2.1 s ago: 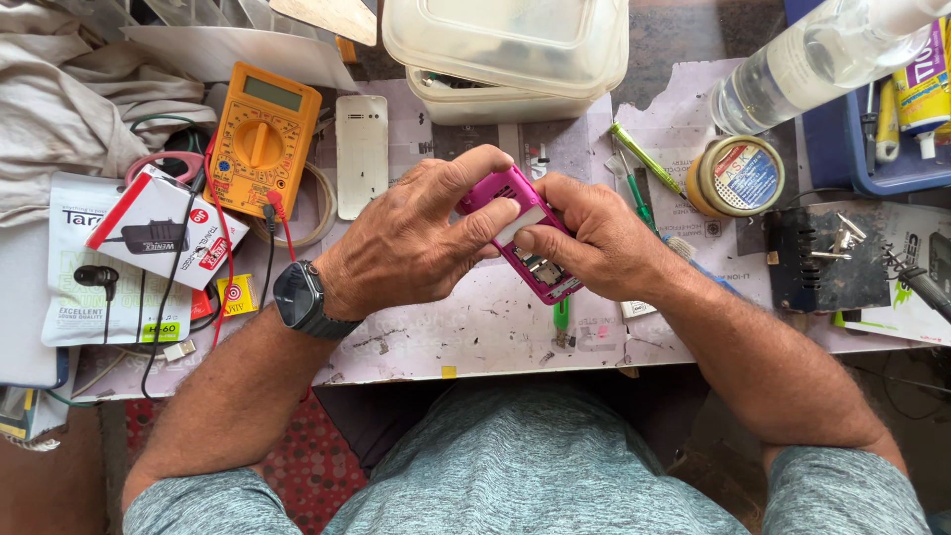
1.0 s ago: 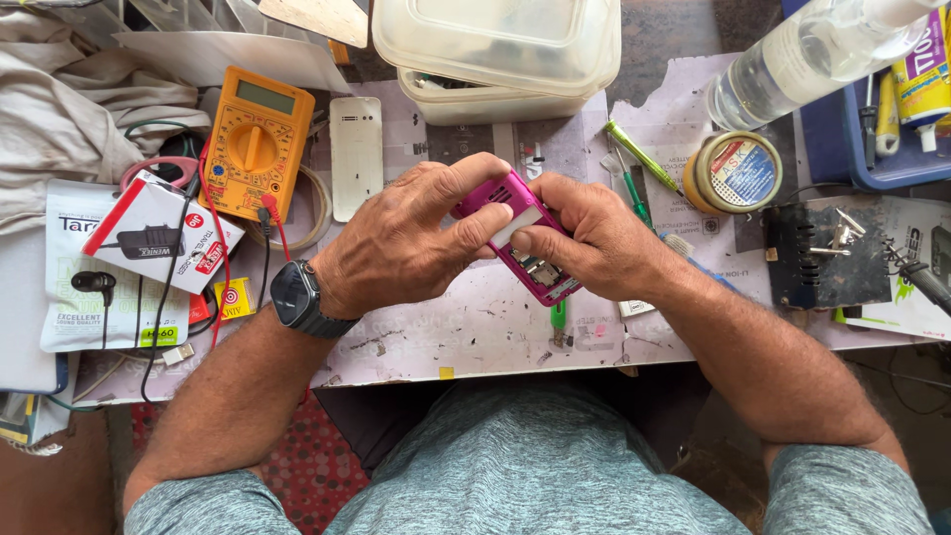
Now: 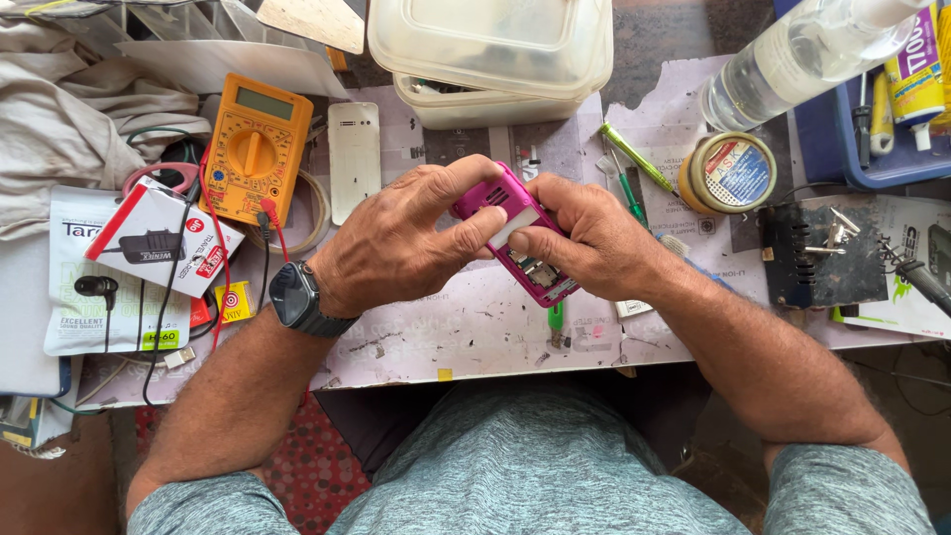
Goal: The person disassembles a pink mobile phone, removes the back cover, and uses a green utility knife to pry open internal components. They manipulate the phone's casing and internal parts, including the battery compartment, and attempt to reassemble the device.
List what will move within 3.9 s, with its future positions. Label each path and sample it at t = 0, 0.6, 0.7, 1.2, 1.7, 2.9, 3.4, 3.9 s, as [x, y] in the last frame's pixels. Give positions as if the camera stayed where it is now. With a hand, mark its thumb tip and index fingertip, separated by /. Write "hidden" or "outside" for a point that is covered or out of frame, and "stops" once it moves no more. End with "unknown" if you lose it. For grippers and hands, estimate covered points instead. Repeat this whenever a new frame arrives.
left hand: [487, 244]/[496, 216] [491, 246]/[500, 215] [489, 246]/[499, 215] [488, 247]/[494, 223] [494, 269]/[514, 212] [491, 261]/[508, 206] [498, 255]/[488, 226] [499, 263]/[510, 220]

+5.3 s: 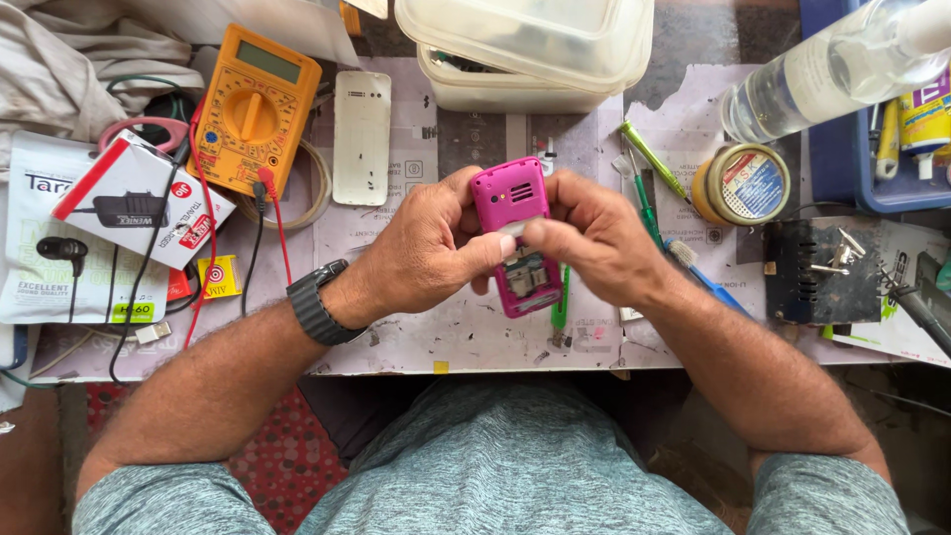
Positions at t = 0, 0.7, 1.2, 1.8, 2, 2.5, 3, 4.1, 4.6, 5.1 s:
pink mobile phone: [517, 236] [505, 234] [519, 228] [520, 228] [522, 229] [524, 227] [525, 224] [535, 208] [533, 192] [534, 184]
left hand: [509, 243]/[515, 212] [507, 225]/[492, 166] [512, 230]/[524, 196] [512, 235]/[529, 205] [514, 236]/[533, 196] [509, 234]/[540, 201] [502, 234]/[536, 205] [568, 251]/[549, 200] [554, 235]/[550, 183] [553, 231]/[553, 182]
right hand: [533, 230]/[514, 206] [525, 249]/[520, 195] [512, 252]/[511, 255] [514, 252]/[510, 248] [513, 255]/[511, 251] [512, 251]/[511, 245] [511, 243]/[494, 217] [509, 220]/[505, 201] [507, 206]/[505, 190] [508, 206]/[505, 184]

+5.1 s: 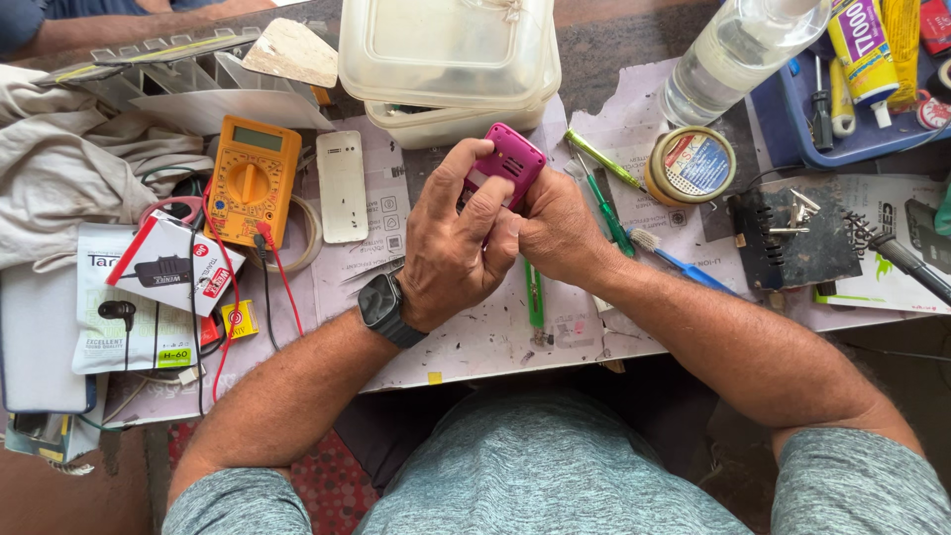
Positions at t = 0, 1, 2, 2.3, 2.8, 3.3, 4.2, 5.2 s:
pink mobile phone: [498, 184] [503, 186] [498, 183] [500, 182] [498, 193] [491, 201] [491, 203] [495, 220]
left hand: [516, 220]/[506, 177] [516, 216]/[511, 173] [517, 217]/[514, 188] [522, 225]/[515, 197] [527, 229]/[507, 182] [527, 230]/[512, 177] [523, 233]/[517, 206] [531, 244]/[511, 214]
right hand: [483, 209]/[479, 192] [487, 212]/[484, 192] [486, 214]/[482, 183] [486, 219]/[480, 177] [490, 227]/[480, 188] [485, 234]/[481, 213] [486, 231]/[481, 203] [487, 235]/[493, 231]

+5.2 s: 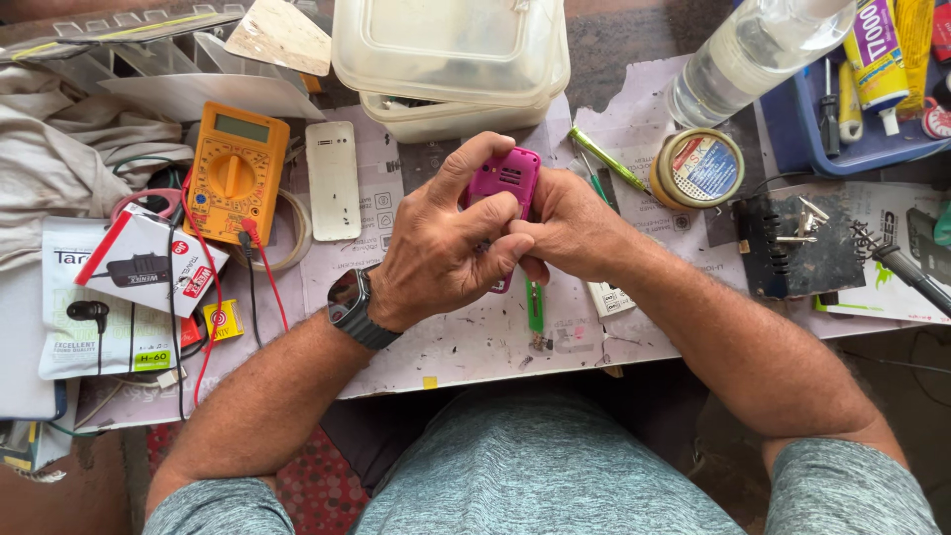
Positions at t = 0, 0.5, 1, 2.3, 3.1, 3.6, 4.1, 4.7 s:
pink mobile phone: [498, 217] [505, 224] [505, 224] [498, 237] [508, 202] stops
left hand: [536, 243]/[515, 211] [540, 262]/[515, 214] [538, 270]/[527, 201] [469, 211]/[476, 141] [497, 206]/[505, 174] [493, 216]/[508, 186] [501, 221]/[510, 179] [524, 234]/[509, 179]
right hand: [489, 232]/[494, 227] [497, 230]/[491, 225] [502, 235]/[491, 229] [502, 256]/[490, 239] [504, 223]/[499, 211] [502, 224]/[497, 210] [504, 218]/[492, 199] [495, 221]/[490, 202]

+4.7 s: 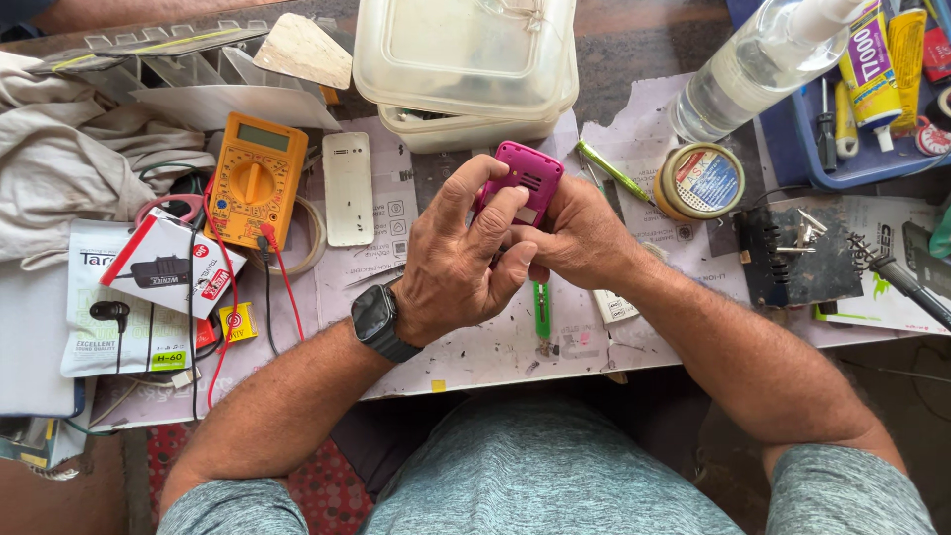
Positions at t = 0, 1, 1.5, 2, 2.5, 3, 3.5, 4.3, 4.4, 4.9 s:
left hand: [533, 243]/[519, 189] [532, 242]/[522, 189] [528, 245]/[523, 196] [527, 244]/[531, 204] [529, 244]/[533, 200] [526, 241]/[524, 189] [528, 248]/[538, 211] [529, 241]/[536, 204] [526, 244]/[532, 192] [528, 244]/[531, 204]

